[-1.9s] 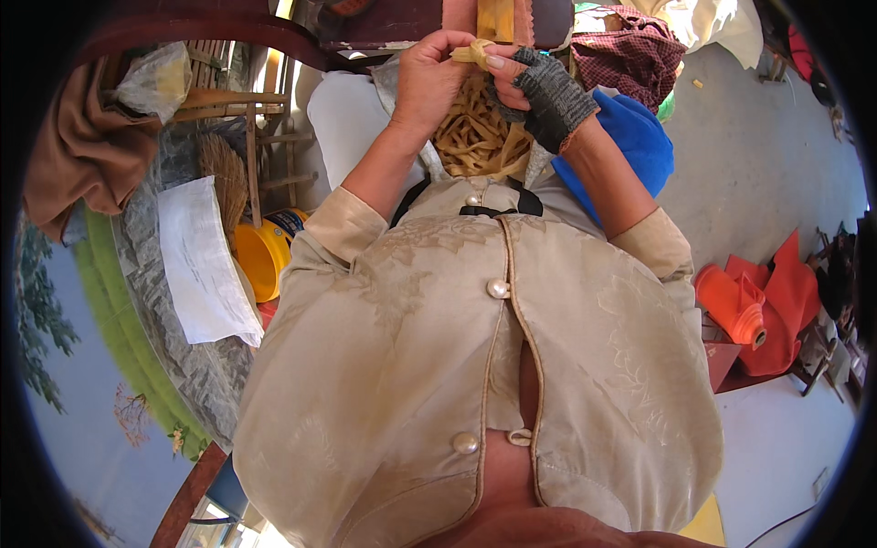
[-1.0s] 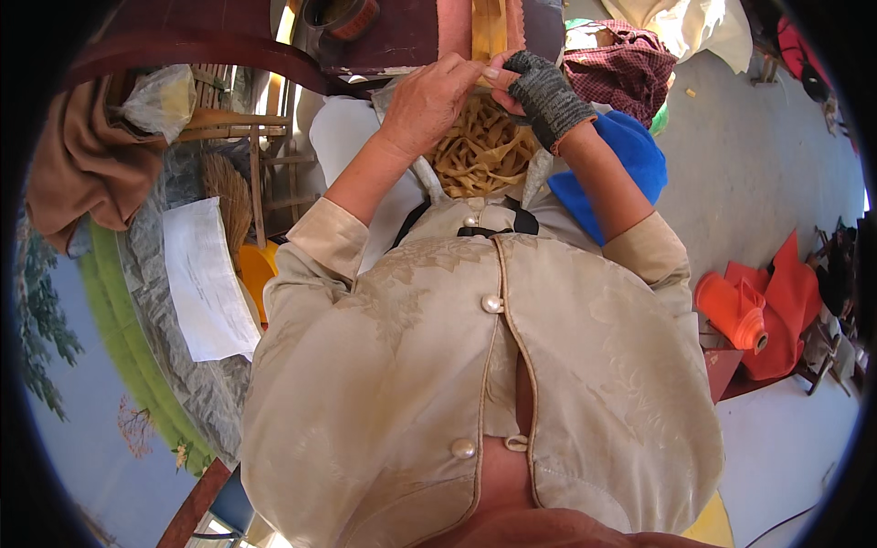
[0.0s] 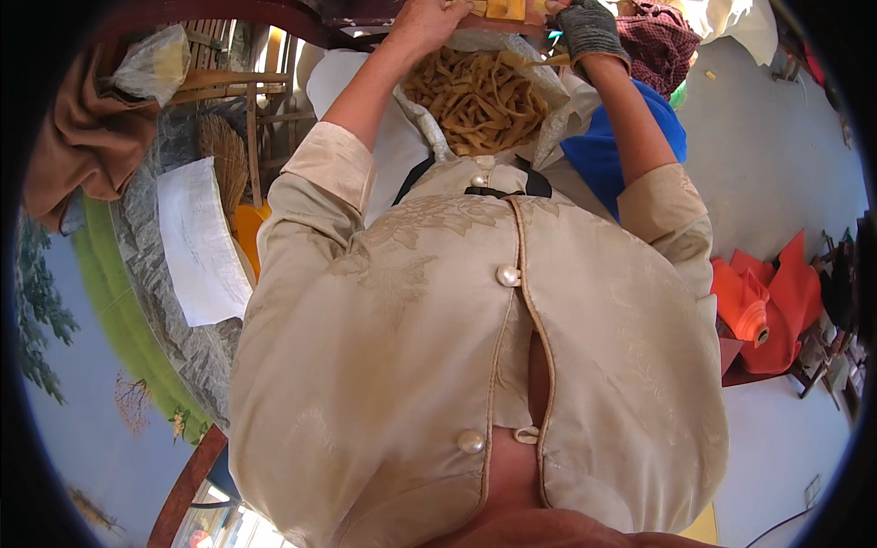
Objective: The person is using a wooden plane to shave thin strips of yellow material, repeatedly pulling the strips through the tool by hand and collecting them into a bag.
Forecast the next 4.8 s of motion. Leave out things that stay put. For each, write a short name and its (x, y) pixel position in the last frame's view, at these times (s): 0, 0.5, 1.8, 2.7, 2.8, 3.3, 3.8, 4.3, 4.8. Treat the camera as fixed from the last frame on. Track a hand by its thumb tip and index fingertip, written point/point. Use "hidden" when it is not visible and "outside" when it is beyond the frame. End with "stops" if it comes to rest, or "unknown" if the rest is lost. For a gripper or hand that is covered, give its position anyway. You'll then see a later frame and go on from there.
long yellow strip: (551, 59) (533, 68) (499, 60) (467, 86) (482, 70) (485, 71) (483, 52) (508, 39) (501, 55)
left hand: (472, 4)/(461, 5) (479, 78)/(466, 69) (467, 48)/(476, 60) (488, 73)/(504, 73) (492, 83)/(507, 82) (469, 53)/(486, 39) (477, 46)/(487, 38) (483, 34)/(486, 30) (481, 71)/(492, 56)
right hand: (557, 9)/(560, 8) (513, 75)/(517, 78) (484, 54)/(490, 77) (471, 86)/(469, 82) (484, 66)/(480, 64) (484, 53)/(481, 62) (490, 56)/(492, 48) (542, 15)/(527, 31) (495, 53)/(502, 64)

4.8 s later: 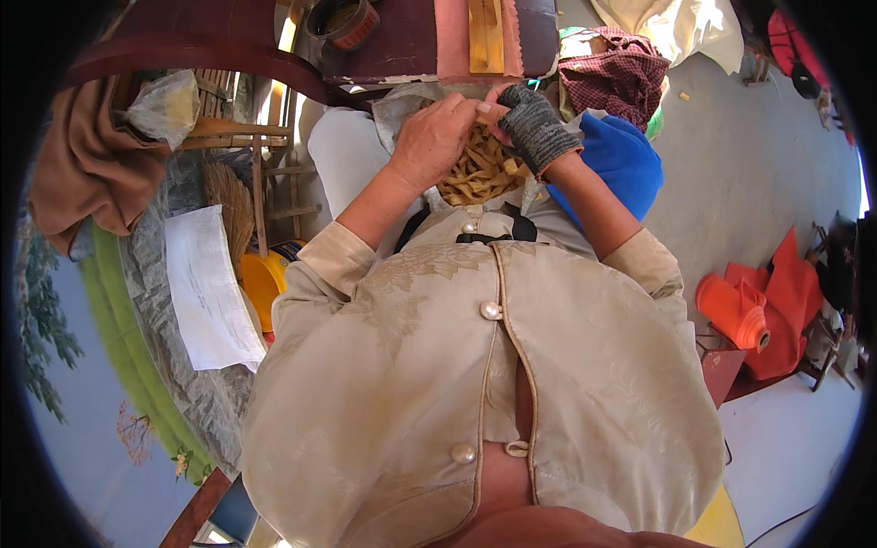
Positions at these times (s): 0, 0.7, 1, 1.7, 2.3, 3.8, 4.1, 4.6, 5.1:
long yellow strip: (484, 108) (487, 60) (483, 37) (432, 121) (475, 102) (483, 81) (475, 104) (472, 60) (485, 29)
left hand: (467, 124)/(476, 110) (463, 56)/(473, 53) (463, 36)/(468, 37) (470, 119)/(485, 112) (452, 108)/(466, 90) (455, 87)/(452, 60) (470, 113)/(473, 98) (464, 62)/(467, 57) (463, 30)/(466, 32)
right hand: (478, 106)/(485, 116) (503, 66)/(518, 69) (495, 45)/(506, 41) (450, 134)/(453, 123) (477, 103)/(473, 95) (503, 80)/(506, 78) (471, 106)/(481, 104) (490, 67)/(500, 59) (496, 32)/(515, 37)

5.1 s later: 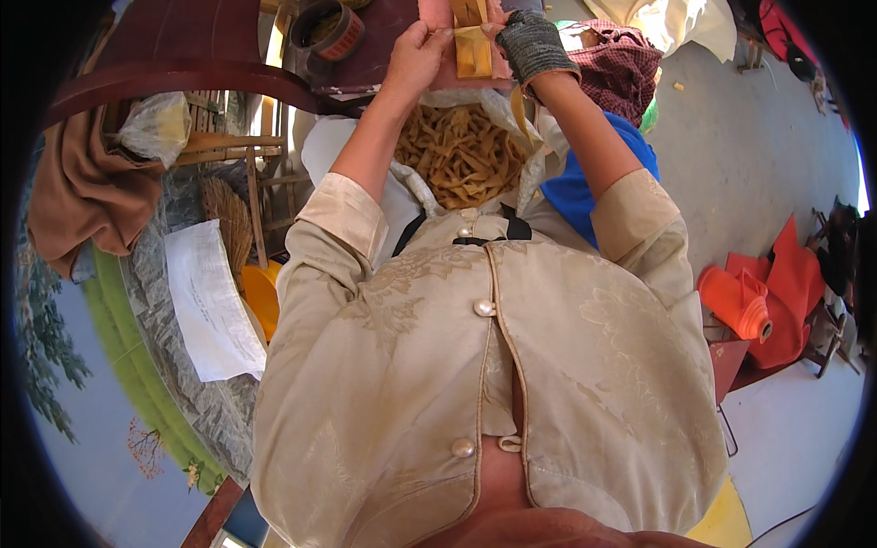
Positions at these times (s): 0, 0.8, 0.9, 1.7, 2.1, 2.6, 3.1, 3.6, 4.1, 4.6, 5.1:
long yellow strip: (473, 30) (453, 117) (458, 113) (460, 96) (462, 84) (466, 108) (429, 116) (440, 119) (463, 122) (449, 102) (455, 104)
left hand: (450, 33)/(453, 34) (465, 110)/(482, 107) (473, 117)/(485, 112) (451, 97)/(467, 90) (458, 97)/(463, 94) (452, 105)/(455, 87) (424, 93)/(413, 90) (424, 90)/(439, 95) (464, 124)/(478, 117) (452, 103)/(451, 93) (448, 98)/(450, 90)
right hand: (485, 33)/(505, 36) (457, 119)/(454, 110) (462, 107)/(462, 98) (466, 109)/(472, 89) (477, 83)/(475, 91) (473, 94)/(478, 106) (437, 135)/(448, 132) (467, 136)/(468, 127) (468, 112)/(469, 101) (453, 120)/(449, 105) (458, 106)/(460, 115)

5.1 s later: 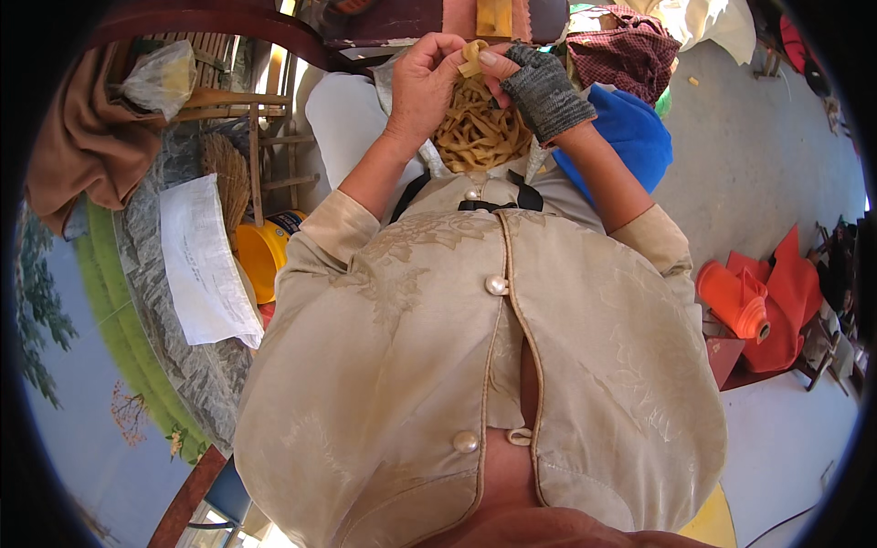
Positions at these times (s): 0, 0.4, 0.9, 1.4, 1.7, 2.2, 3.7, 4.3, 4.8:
long yellow strip: (473, 58) (491, 43) (484, 72) (455, 55) (490, 16) (490, 4) hidden hidden hidden
long yellow strip: hidden hidden hidden hidden hidden hidden hidden (446, 117) (461, 85)
left hand: (466, 51)/(468, 45) (465, 44)/(465, 41) (476, 74)/(488, 53) (460, 53)/(453, 39) (473, 16)/(483, 17) (471, 5)/(468, 5) (448, 158)/(442, 157) (436, 116)/(438, 97) (461, 92)/(462, 88)
right hand: (476, 58)/(476, 69) (523, 33)/(524, 45) (480, 67)/(487, 79) (467, 66)/(473, 57) (508, 20)/(516, 23) (503, 9)/(515, 9) (519, 113)/(531, 119) (459, 139)/(463, 133) (468, 94)/(477, 84)

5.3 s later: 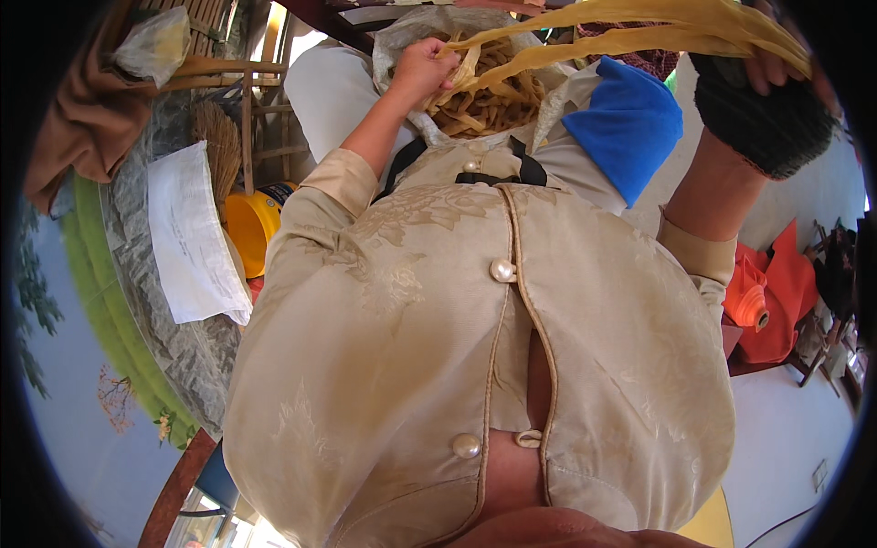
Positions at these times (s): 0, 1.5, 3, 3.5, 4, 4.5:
long yellow strip: (589, 41) (427, 20) (515, 22) (494, 14) (496, 14) outside
left hand: (459, 55)/(456, 57) (424, 12)/(458, 37) (485, 26)/(506, 10) (488, 15)/(501, 11) (491, 8)/(492, 2) outside

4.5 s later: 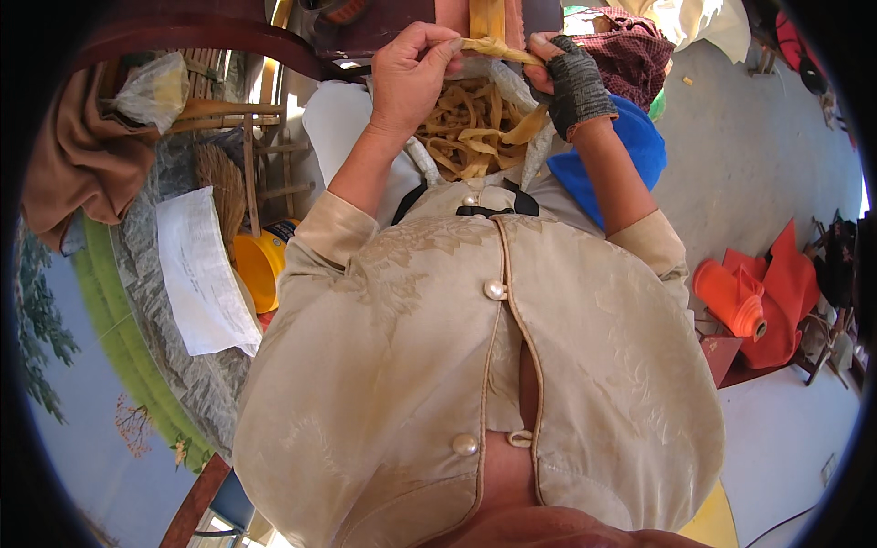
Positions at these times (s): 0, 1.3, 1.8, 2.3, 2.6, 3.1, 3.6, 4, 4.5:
long yellow strip: (496, 49) (492, 13) (513, 20) (472, 46) (487, 34) (448, 55) (477, 65) (466, 66) (461, 63)
left hand: (457, 44)/(457, 39) (464, 12)/(469, 13) (451, 26)/(463, 26) (442, 28)/(448, 23) (457, 33)/(461, 33) (476, 76)/(495, 86) (490, 87)/(500, 86) (461, 63)/(465, 47) (453, 52)/(462, 44)
right hand: (539, 33)/(532, 47) (494, 15)/(511, 26) (508, 35)/(514, 33) (478, 44)/(482, 49) (485, 37)/(491, 48) (468, 69)/(468, 55) (483, 53)/(484, 53) (477, 55)/(464, 61) (475, 74)/(470, 64)

